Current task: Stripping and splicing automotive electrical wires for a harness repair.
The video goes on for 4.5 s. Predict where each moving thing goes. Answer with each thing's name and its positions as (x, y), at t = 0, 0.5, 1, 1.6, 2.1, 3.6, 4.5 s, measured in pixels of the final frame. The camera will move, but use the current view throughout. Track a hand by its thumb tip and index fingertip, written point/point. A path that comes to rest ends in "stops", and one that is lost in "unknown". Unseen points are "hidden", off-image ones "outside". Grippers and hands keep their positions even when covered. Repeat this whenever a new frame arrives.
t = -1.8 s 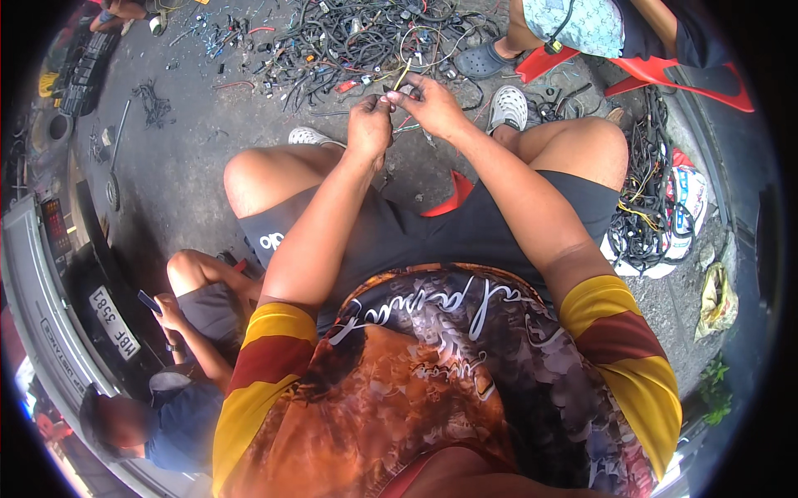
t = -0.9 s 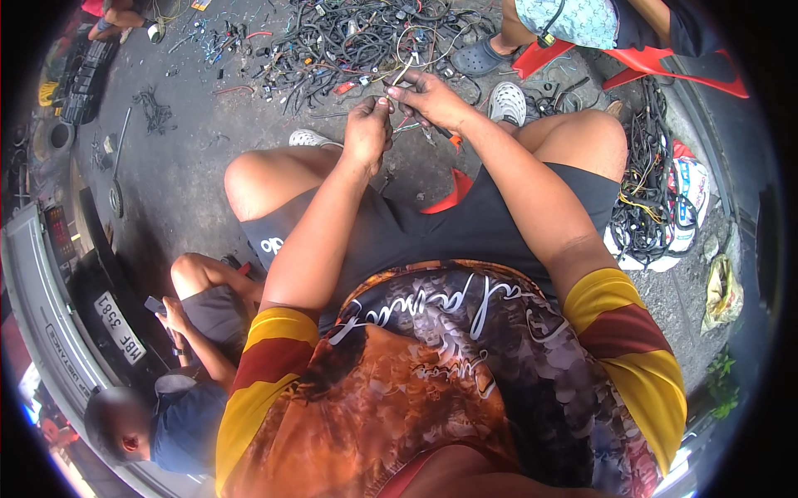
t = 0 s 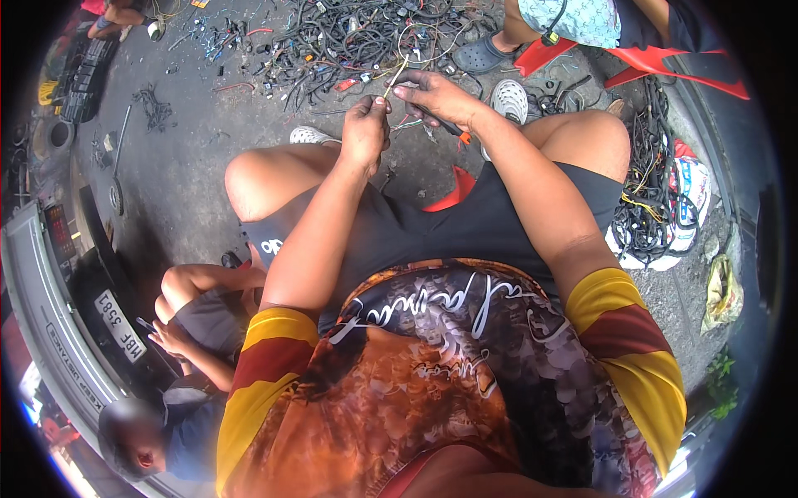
black and orange utility knife: (449, 126) (454, 129) (444, 115) (443, 129) (452, 129) (457, 130) (416, 92)
left hand: (382, 98)/(387, 109) (388, 96)/(393, 110) (380, 99)/(385, 110) (393, 100)/(396, 109) (390, 97)/(393, 111) (393, 94)/(400, 95) (389, 97)/(394, 105)
right hand: (395, 88)/(391, 89) (391, 91)/(393, 88) (411, 78)/(397, 86) (389, 94)/(393, 103) stops

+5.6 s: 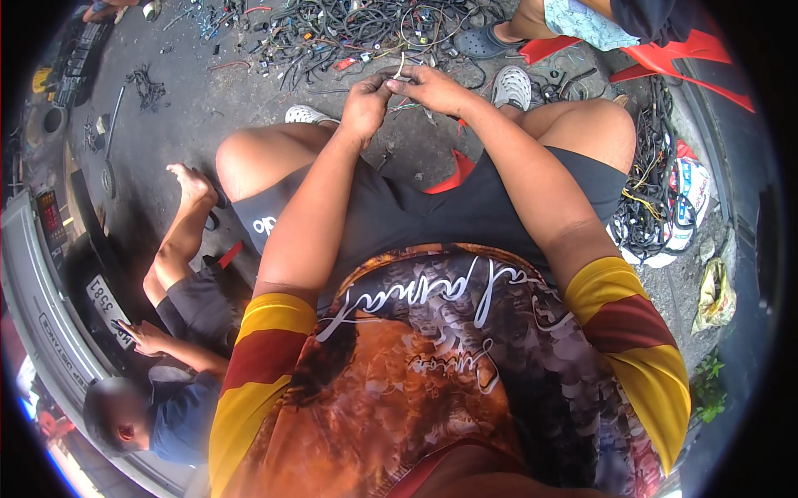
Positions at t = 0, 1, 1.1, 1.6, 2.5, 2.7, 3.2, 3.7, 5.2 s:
thin yellow wire: (399, 70) (376, 78) (379, 75) (392, 69) (394, 72) (394, 68) (402, 61) (412, 55) (406, 49)
black and orange utility knife: (456, 118) (466, 100) (457, 114) (457, 112) (420, 60) (424, 61) (471, 106) (453, 57) (442, 62)
left hand: (390, 83)/(400, 83) (373, 89)/(378, 100) (374, 85)/(380, 96) (386, 81)/(389, 94) (388, 79)/(387, 89) (388, 77)/(388, 88) (384, 74)/(384, 86) (402, 65)/(400, 75) (412, 59)/(414, 57)
right hand: (384, 87)/(384, 77) (419, 48)/(424, 49) (401, 64)/(400, 65) (388, 74)/(386, 78) (395, 65)/(404, 55) (402, 52)/(409, 50) (425, 61)/(427, 52) (428, 55)/(432, 40) (420, 60)/(416, 53)

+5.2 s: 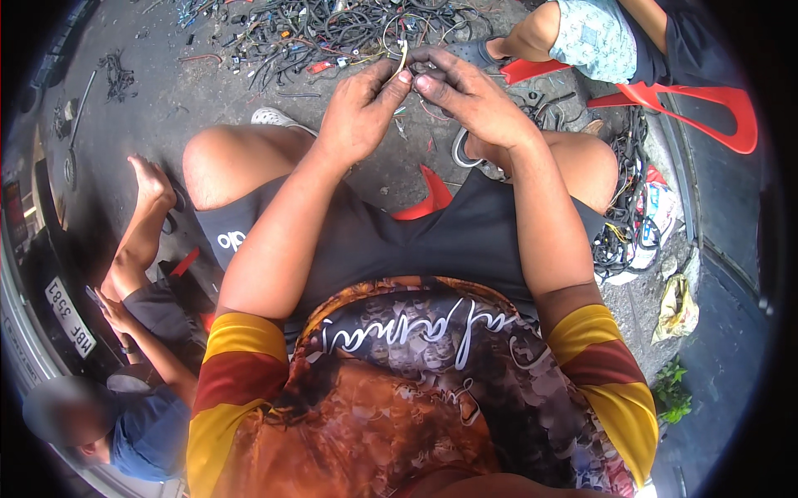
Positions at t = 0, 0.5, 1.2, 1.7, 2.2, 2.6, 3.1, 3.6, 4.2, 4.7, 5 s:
thin yellow wire: (401, 62) (415, 65) (409, 65) (373, 68) (394, 72) (395, 74) (396, 74) (383, 71) (379, 76) (399, 87) (380, 79)
black and orange utility knife: (439, 82) (440, 85) (438, 87) (486, 110) (436, 102) (427, 92) (427, 93) (418, 83) (454, 131) (453, 117) (444, 127)
left hand: (407, 75)/(406, 71) (408, 88)/(410, 81) (408, 88)/(405, 90) (377, 79)/(376, 97) (392, 91)/(390, 100) (394, 94)/(389, 99) (393, 94)/(388, 99) (385, 87)/(381, 97) (378, 91)/(373, 103) (393, 103)/(387, 111) (382, 95)/(384, 104)
right hand: (418, 77)/(411, 67) (410, 93)/(398, 63) (406, 94)/(393, 66) (444, 43)/(443, 29) (389, 96)/(372, 66) (389, 96)/(368, 65) (391, 93)/(370, 64) (383, 84)/(370, 59) (383, 91)/(373, 55) (401, 67)/(391, 53) (395, 88)/(378, 62)

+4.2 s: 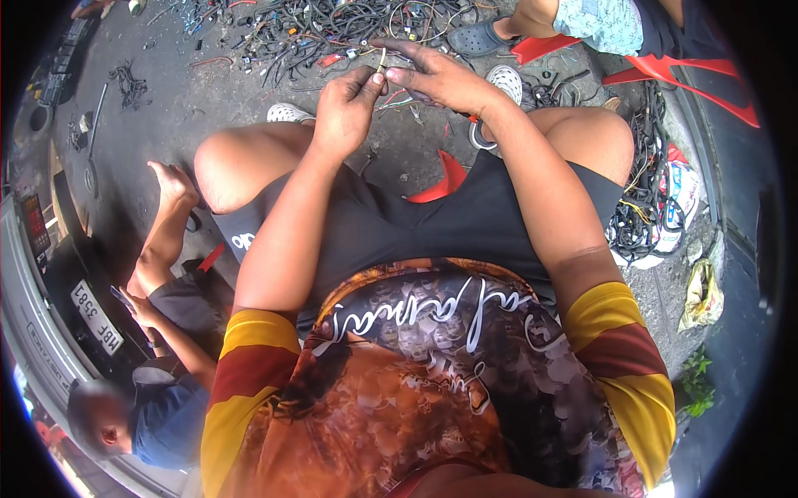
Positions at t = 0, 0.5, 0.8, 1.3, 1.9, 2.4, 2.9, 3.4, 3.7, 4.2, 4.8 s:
thin yellow wire: (382, 62) (403, 72) (383, 65) (392, 65) (392, 62) (391, 61) (391, 64) (387, 61) (381, 61) (380, 66) (387, 65)
black and orange utility knife: (461, 111) (462, 98) (451, 107) (445, 103) (423, 74) (422, 73) (474, 98) (453, 111) (451, 113) (454, 102) (460, 111)
left hand: (382, 78)/(379, 90) (398, 87)/(394, 96) (387, 81)/(390, 90) (396, 82)/(402, 73) (390, 82)/(387, 90) (392, 79)/(393, 75) (381, 78)/(380, 87) (383, 77)/(385, 79) (382, 79)/(381, 83) (378, 83)/(376, 93) (383, 83)/(383, 76)
right hand: (386, 76)/(374, 42) (404, 52)/(393, 40) (396, 72)/(379, 49) (391, 82)/(378, 39) (387, 85)/(375, 77) (388, 81)/(377, 74) (414, 41)/(412, 44) (383, 76)/(365, 74) (380, 76)/(369, 77) (401, 60)/(392, 72) (382, 77)/(375, 73)

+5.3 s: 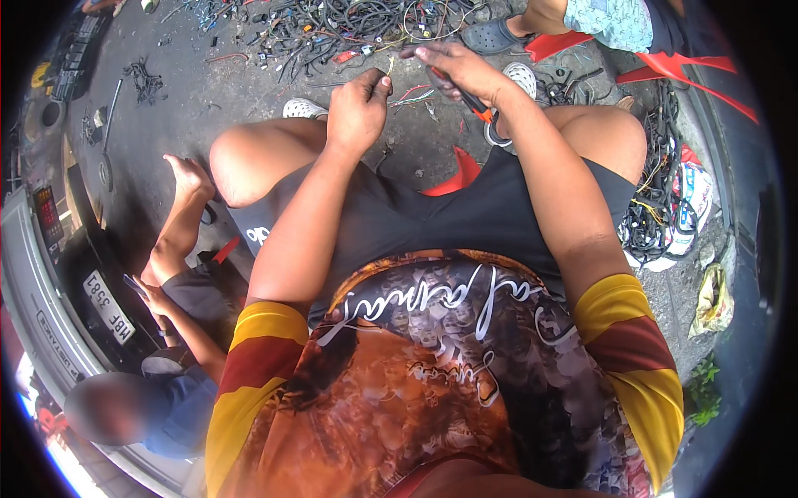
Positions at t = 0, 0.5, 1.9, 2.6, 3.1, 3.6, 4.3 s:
thin yellow wire: (389, 67) (398, 68) (394, 68) (402, 78) (406, 76) (400, 66) (406, 39)
black and orange utility knife: (463, 93) (461, 102) (473, 80) (453, 101) (428, 60) (477, 83) (458, 92)
left hand: (388, 81)/(385, 88) (396, 82)/(393, 79) (392, 81)/(386, 86) (399, 86)/(393, 85) (400, 82)/(394, 84) (400, 71)/(396, 71) (398, 52)/(404, 59)
right hand: (419, 51)/(407, 55) (399, 65)/(397, 77) (437, 29)/(429, 35) (402, 65)/(403, 64) (420, 71)/(420, 51) (450, 38)/(462, 42) (408, 46)/(408, 44)

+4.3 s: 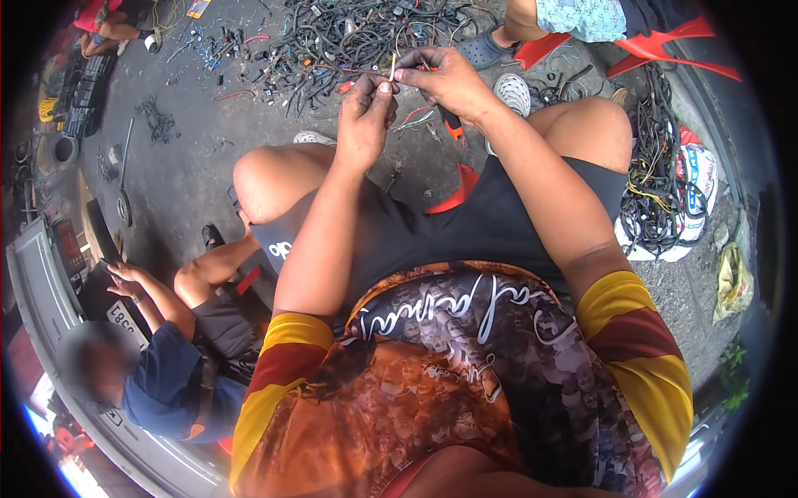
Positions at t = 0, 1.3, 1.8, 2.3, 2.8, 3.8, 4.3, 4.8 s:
thin yellow wire: (393, 68) (407, 72) (413, 102) (402, 71) (396, 73) (401, 71) (399, 77) (398, 80)
black and orange utility knife: (446, 112) (451, 114) (456, 105) (463, 109) (440, 73) (433, 75) (430, 80) (430, 82)
left hand: (387, 82)/(393, 88) (400, 84)/(396, 80) (405, 78)/(405, 79) (398, 80)/(398, 80) (391, 78)/(388, 74) (395, 82)/(396, 82) stops
right hand: (394, 75)/(395, 73) (411, 73)/(413, 75) (411, 67)/(414, 68) (408, 68)/(413, 69) (403, 77)/(408, 69) (400, 79)/(407, 78) (399, 91)/(404, 82) (397, 88)/(408, 83)

